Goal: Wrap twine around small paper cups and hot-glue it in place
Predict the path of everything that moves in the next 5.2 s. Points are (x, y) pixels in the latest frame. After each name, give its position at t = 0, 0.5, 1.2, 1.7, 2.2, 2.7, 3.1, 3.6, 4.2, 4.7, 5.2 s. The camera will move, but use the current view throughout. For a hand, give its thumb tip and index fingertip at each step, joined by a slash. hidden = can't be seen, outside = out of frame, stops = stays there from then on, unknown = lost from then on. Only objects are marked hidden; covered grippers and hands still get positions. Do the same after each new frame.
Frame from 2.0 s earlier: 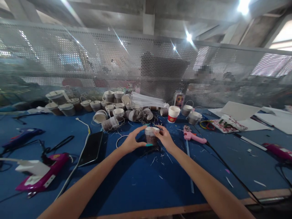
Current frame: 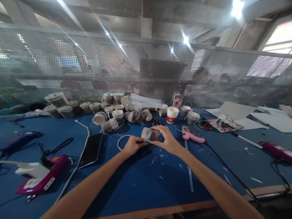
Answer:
twine-wrapped paper cup: (150, 135) (147, 131) (146, 130) (148, 131) (149, 133) stops
pink hot glue gun: (190, 136) (187, 131) (180, 126) (175, 131) (171, 135) stops
left hand: (146, 144)/(147, 144) (146, 139)/(145, 139) (145, 138)/(144, 135) (144, 140)/(146, 139) (146, 142)/(148, 142) stops
right hand: (154, 140)/(153, 128) (181, 139)/(184, 129) (182, 131)/(183, 130) (171, 136)/(172, 143) (165, 143)/(166, 145) (166, 144)/(168, 145) (163, 143)/(165, 147) (164, 143)/(169, 148) (163, 143)/(167, 148) (163, 143)/(168, 148) (165, 144)/(170, 148)

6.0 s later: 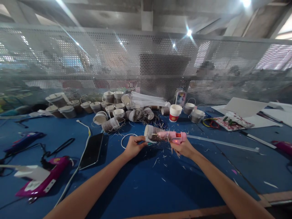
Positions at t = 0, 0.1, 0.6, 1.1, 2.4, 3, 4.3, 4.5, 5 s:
twine-wrapped paper cup: (153, 134) (153, 134) (150, 130) (142, 124) (141, 124) (141, 126) (142, 127) (144, 127) (147, 130)
pink hot glue gun: (176, 137) (176, 138) (182, 128) (187, 133) (189, 136) stops
thin wooden stick tool: hidden hidden hidden (159, 133) (159, 133) (160, 137) (170, 116) (166, 121) (155, 126)
left hand: (149, 144)/(149, 144) (149, 143)/(148, 144) (148, 140)/(147, 138) (140, 131)/(139, 130) (139, 132)/(138, 131) (140, 132)/(139, 131) (141, 133)/(140, 132) (142, 134)/(141, 133) (146, 136)/(144, 135)
right hand: (171, 144)/(174, 147) (171, 143)/(175, 148) (179, 132)/(182, 132) (188, 134)/(193, 128) (156, 127)/(159, 131) (167, 137)/(159, 134) (170, 111)/(173, 113) (176, 115)/(176, 118) (165, 128)/(162, 127)

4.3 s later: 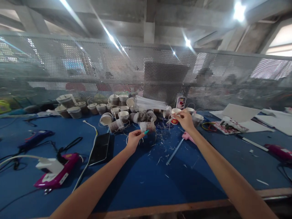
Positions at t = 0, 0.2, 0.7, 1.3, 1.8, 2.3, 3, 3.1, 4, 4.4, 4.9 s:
twine-wrapped paper cup: (147, 127) (149, 127) (152, 130) (153, 132) (154, 132) (155, 132) stops
thin wooden stick tool: (174, 117) (170, 121) (161, 126) (157, 132) (159, 134) (159, 135) (160, 135) (160, 134) (163, 136) stops
left hand: (147, 133)/(145, 132) (148, 134)/(146, 133) (151, 136)/(149, 136) (152, 137)/(151, 137) (152, 138)/(151, 138) unknown
right hand: (173, 114)/(176, 116) (179, 118)/(178, 120) (168, 129)/(166, 128) (163, 134)/(164, 139) (162, 137)/(164, 139) (165, 137)/(165, 143) (164, 138)/(166, 140) (164, 136)/(166, 140) (164, 138)/(165, 141) (167, 137)/(168, 143) (163, 138)/(166, 138)

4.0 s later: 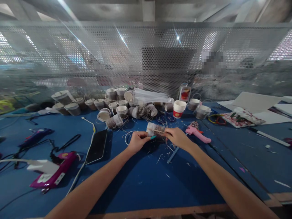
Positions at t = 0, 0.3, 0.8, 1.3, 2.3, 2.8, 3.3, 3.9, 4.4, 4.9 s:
thin wooden stick tool: (162, 133) (163, 132) (162, 132) (163, 131) (163, 129) (165, 128) (163, 132) stops
right hand: (164, 134)/(166, 138) (168, 133)/(169, 139) (163, 134)/(167, 134) (165, 131)/(168, 137) (166, 129)/(169, 136) (167, 128)/(169, 133) (164, 131)/(167, 136) stops

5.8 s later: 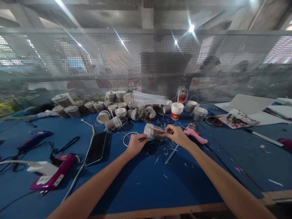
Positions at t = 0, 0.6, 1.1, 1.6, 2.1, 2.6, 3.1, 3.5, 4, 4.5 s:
twine-wrapped paper cup: (153, 132) (154, 133) (149, 131) (144, 128) (149, 132) (158, 121) (145, 127) (145, 124) (148, 124) (148, 124)
thin wooden stick tool: (161, 134) (160, 124) (168, 121) (168, 129) stops
left hand: (149, 139)/(149, 141) (149, 140)/(149, 143) (146, 134)/(146, 130) (143, 131)/(139, 122) (146, 133)/(140, 122) (132, 129)/(133, 125) (149, 133)/(144, 125) (150, 129)/(140, 117) (136, 136)/(139, 123) (140, 117)/(140, 115)
right hand: (162, 133)/(166, 134) (164, 126)/(167, 136) (172, 121)/(168, 126) (167, 126)/(172, 117) (153, 138)/(153, 132) (164, 126)/(161, 128) (157, 131)/(156, 139) (175, 106)/(174, 115) (158, 89)/(156, 104) (151, 91)/(149, 104)

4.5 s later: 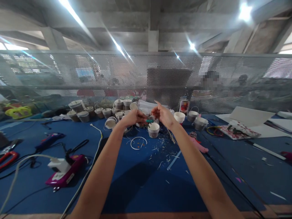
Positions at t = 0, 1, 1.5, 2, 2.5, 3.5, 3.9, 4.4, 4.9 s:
strand of twine: (151, 117) (146, 120) (140, 110) (146, 109) (155, 108) (161, 127) (161, 119) (168, 127) (166, 129)
left hand: (146, 123)/(146, 121) (128, 118)/(128, 116) (137, 102)/(136, 98) (128, 99)/(126, 98) unknown
right hand: (158, 102)/(155, 112) (159, 121)/(163, 121) (142, 123)/(144, 114) (158, 112)/(161, 121) (169, 109)/(172, 118) (162, 123)/(171, 128) (161, 110)/(167, 119) (210, 104)/(205, 108) unknown

